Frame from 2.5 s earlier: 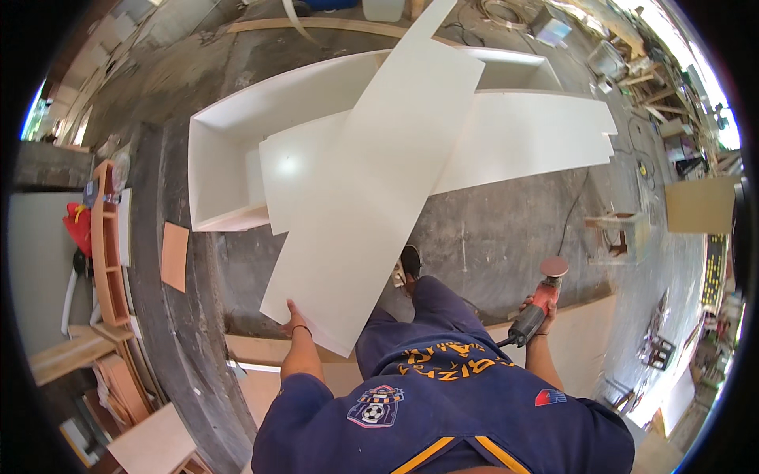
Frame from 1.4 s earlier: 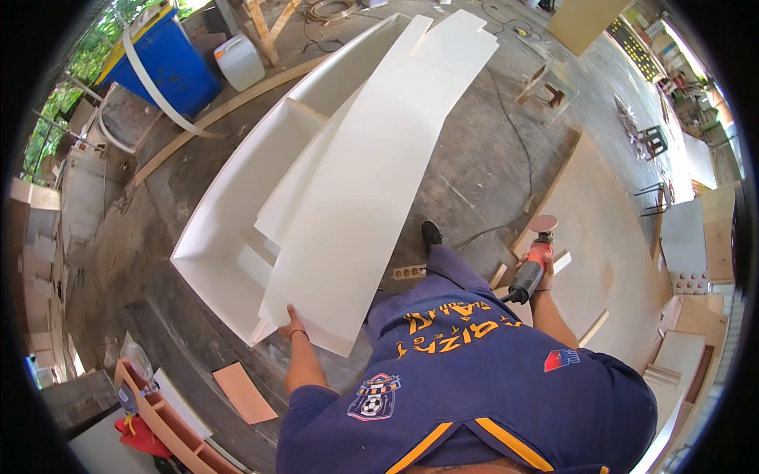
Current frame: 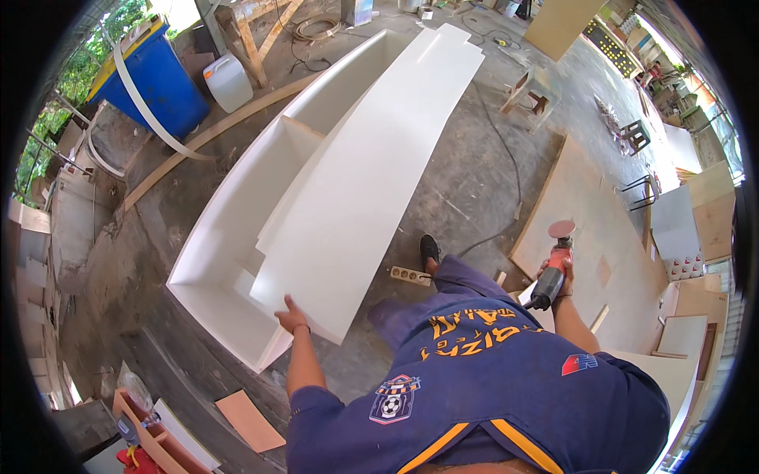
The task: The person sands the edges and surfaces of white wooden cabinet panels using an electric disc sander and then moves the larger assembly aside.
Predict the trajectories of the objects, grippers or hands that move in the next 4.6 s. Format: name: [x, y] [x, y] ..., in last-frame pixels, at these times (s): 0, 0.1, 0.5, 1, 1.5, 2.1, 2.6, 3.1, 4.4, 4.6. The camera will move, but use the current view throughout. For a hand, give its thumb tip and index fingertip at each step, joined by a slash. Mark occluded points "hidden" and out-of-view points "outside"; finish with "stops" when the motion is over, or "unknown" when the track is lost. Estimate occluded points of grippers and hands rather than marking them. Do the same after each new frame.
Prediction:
long white notched panel with narrow tab: [356, 190] [358, 182] [360, 186] [363, 181] [370, 159] [360, 203] stops
red and black electric disc sander: [555, 267] [552, 264] [554, 270] [552, 258] [536, 238] [504, 285] [419, 323] [393, 334] [386, 330] [387, 328]
cream power strip with cord: [410, 276] [409, 275] [406, 278] [407, 265] [421, 248] [396, 269] [375, 306] hidden hidden hidden
left hand: [286, 294]/[278, 314] [286, 281]/[279, 302] [291, 289]/[282, 310] [289, 279]/[278, 300] [327, 279]/[295, 267] [336, 265]/[305, 228] [338, 271]/[306, 229] stops
right hand: [568, 258]/[549, 259] [566, 254]/[547, 256] [567, 261]/[549, 262] [563, 246]/[546, 249] [549, 229]/[530, 233] [512, 274]/[496, 277] [421, 307]/[408, 320] [392, 316]/[384, 328] [385, 312]/[375, 327] [385, 310]/[375, 324]

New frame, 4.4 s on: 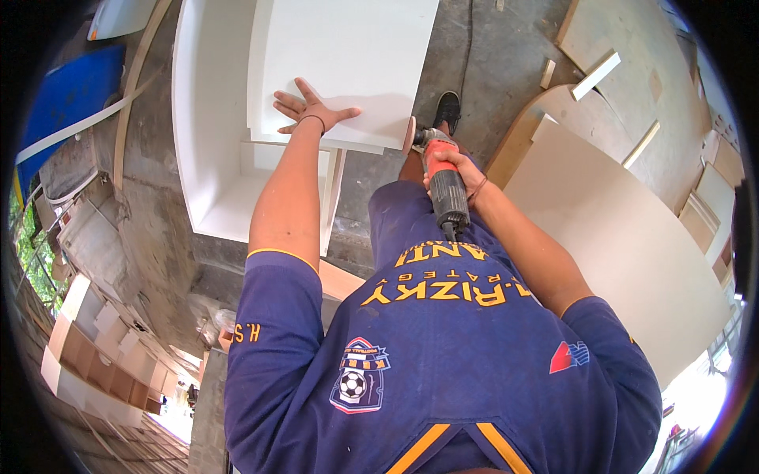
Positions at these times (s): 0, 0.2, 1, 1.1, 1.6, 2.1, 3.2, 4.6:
red and black electric disc sander: [442, 173] [442, 170] [450, 127] [452, 121] [465, 83] [476, 45] [520, 22] outside
cream power strip with cord: hidden hidden [421, 129] [421, 127] [425, 105] hidden [489, 7] hidden
left hand: [361, 112]/[295, 80] [360, 113]/[294, 81] [356, 117]/[292, 86] [356, 119]/[292, 87] [357, 123]/[293, 92] [355, 127]/[293, 96] [349, 96]/[282, 94] unknown
right hand: [436, 154]/[428, 169] [436, 150]/[428, 166] [442, 107]/[435, 123] [445, 100]/[437, 116] [456, 62]/[448, 77] [467, 20]/[460, 40] outside/[504, 16] outside

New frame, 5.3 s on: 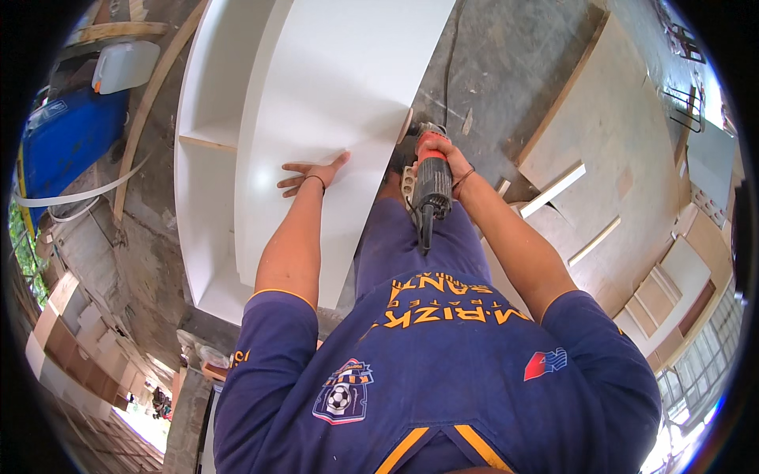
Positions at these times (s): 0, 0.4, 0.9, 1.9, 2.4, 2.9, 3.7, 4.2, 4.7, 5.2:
red and black electric disc sander: [432, 167] [449, 130] [465, 97] [482, 96] [482, 90] [482, 73] [489, 54] [498, 29] [508, 7] outside
cream power strip with cord: [408, 185] [407, 176] [406, 151] [462, 82] hidden hidden [457, 41] [454, 35] stops
right hand: [428, 141]/[420, 157] [444, 107]/[438, 121] [461, 70]/[451, 85] [481, 69]/[470, 84] [475, 68]/[468, 83] [473, 53]/[470, 66] [481, 32]/[472, 47] [492, 7]/[482, 23] outside/[492, 2] outside

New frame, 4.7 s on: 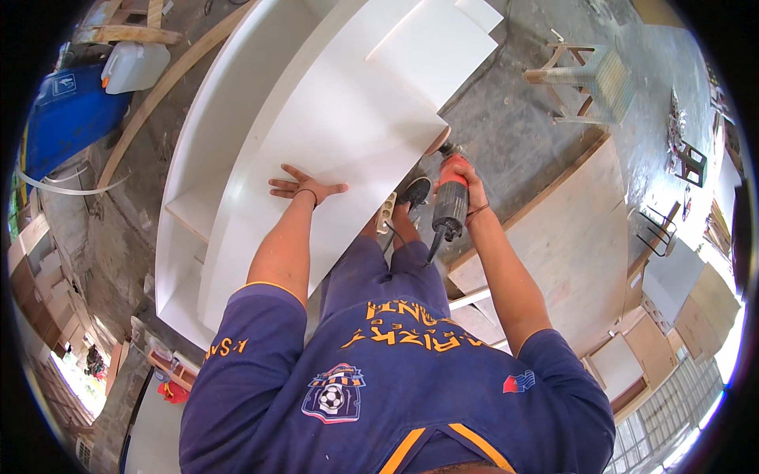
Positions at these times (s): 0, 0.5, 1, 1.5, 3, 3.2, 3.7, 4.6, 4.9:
red and black electric disc sander: [452, 190] [465, 183] [485, 268] [515, 293] [662, 229] [673, 206] [678, 136] [646, 17] outside
cream power strip with cord: [387, 212] [387, 213] [396, 232] hidden hidden hidden hidden hidden hidden
right hand: [457, 165]/[442, 176] [474, 161]/[455, 169] [505, 257]/[488, 253] [530, 285]/[525, 274] [672, 247]/[667, 216] [683, 223]/[674, 192] [680, 140]/[665, 118] [649, 20]/[629, 9] outside

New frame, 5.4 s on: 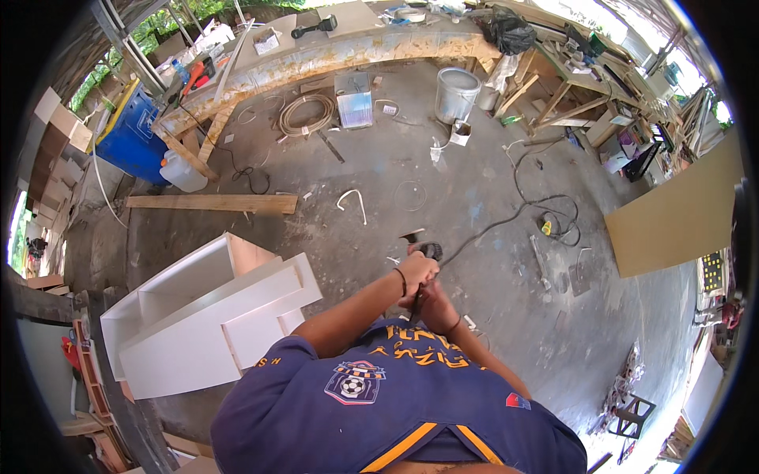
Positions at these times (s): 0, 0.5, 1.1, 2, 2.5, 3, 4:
red and black electric disc sander: [423, 251] [461, 236] [467, 250] [472, 263] [478, 267] [482, 270] hidden
cream power strip with cord: hidden hidden hidden [456, 270] [462, 282] [464, 292] hidden
left hand: [439, 267]/[431, 269] [441, 231]/[445, 240] [377, 386]/[377, 391] [371, 378]/[365, 386] [370, 387]/[366, 392] [360, 390]/[357, 393] [377, 424]/[373, 421]
right hand: [432, 284]/[411, 287] [472, 228]/[462, 224] [489, 239]/[490, 240] [500, 236]/[501, 241] [504, 248]/[503, 254] [509, 265]/[507, 276] [371, 286]/[376, 288]

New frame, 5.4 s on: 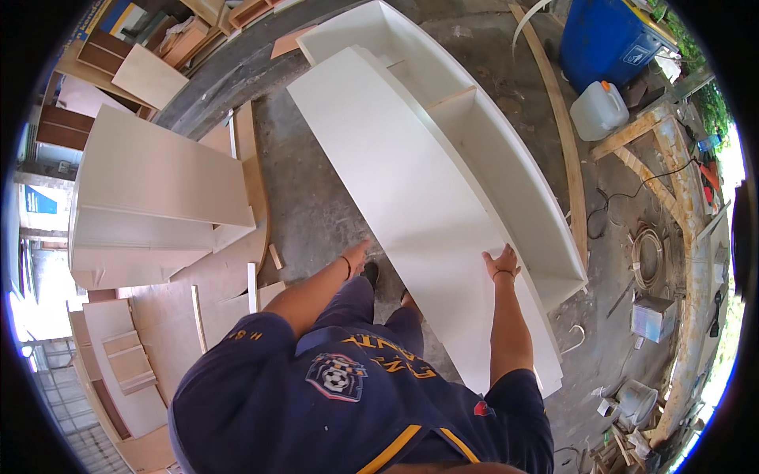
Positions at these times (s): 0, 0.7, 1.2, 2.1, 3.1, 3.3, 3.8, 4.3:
long white notched panel with narrow tab: [421, 225] [402, 207] [373, 186] [366, 195] [389, 195] [393, 212] [399, 207] [408, 191]
left hand: [368, 237]/[366, 249] [351, 204]/[358, 220] [344, 199]/[361, 217] [393, 178]/[419, 188] [357, 161]/[376, 172] [359, 157]/[377, 169] [316, 136]/[335, 142] [315, 134]/[329, 140]
right hand: [484, 255]/[509, 245] [472, 267]/[498, 269] [461, 298]/[489, 300] [405, 339]/[426, 314] [413, 316]/[419, 285] [405, 308]/[412, 284] [397, 295]/[408, 276] [403, 298]/[416, 277]

